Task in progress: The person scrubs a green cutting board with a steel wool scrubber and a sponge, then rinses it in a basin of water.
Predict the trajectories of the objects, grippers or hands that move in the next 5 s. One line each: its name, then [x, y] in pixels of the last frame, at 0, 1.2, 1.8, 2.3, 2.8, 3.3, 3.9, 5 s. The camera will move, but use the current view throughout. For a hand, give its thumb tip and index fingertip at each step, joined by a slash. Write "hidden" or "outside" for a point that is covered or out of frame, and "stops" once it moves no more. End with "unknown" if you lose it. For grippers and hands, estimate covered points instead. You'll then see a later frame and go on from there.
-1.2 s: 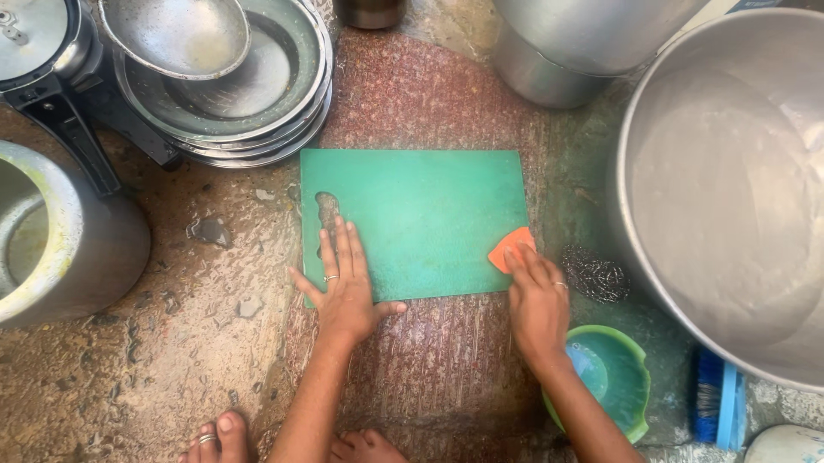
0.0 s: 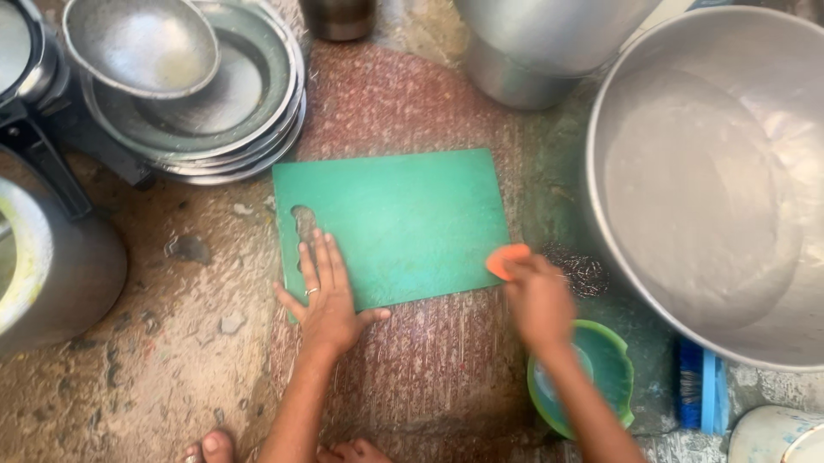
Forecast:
green cutting board: [390, 231] [400, 228] [385, 250] [504, 159] [474, 139] [490, 155] [487, 157] [519, 184]
orange sponge: [509, 262] [526, 356] stops
left hand: [391, 321]/[325, 236] [384, 246]/[343, 195] [301, 222]/[265, 204] [490, 11]/[459, 17] [515, 14]/outside [519, 35]/[508, 7] [518, 65]/[506, 21] [572, 86]/[579, 47]
right hand: [510, 282]/[507, 261] [721, 239]/[711, 233] [525, 143]/[474, 124] [673, 234]/[649, 230] [768, 29]/outside [677, 184]/[656, 180] [648, 218]/[623, 216] [750, 96]/[702, 86]

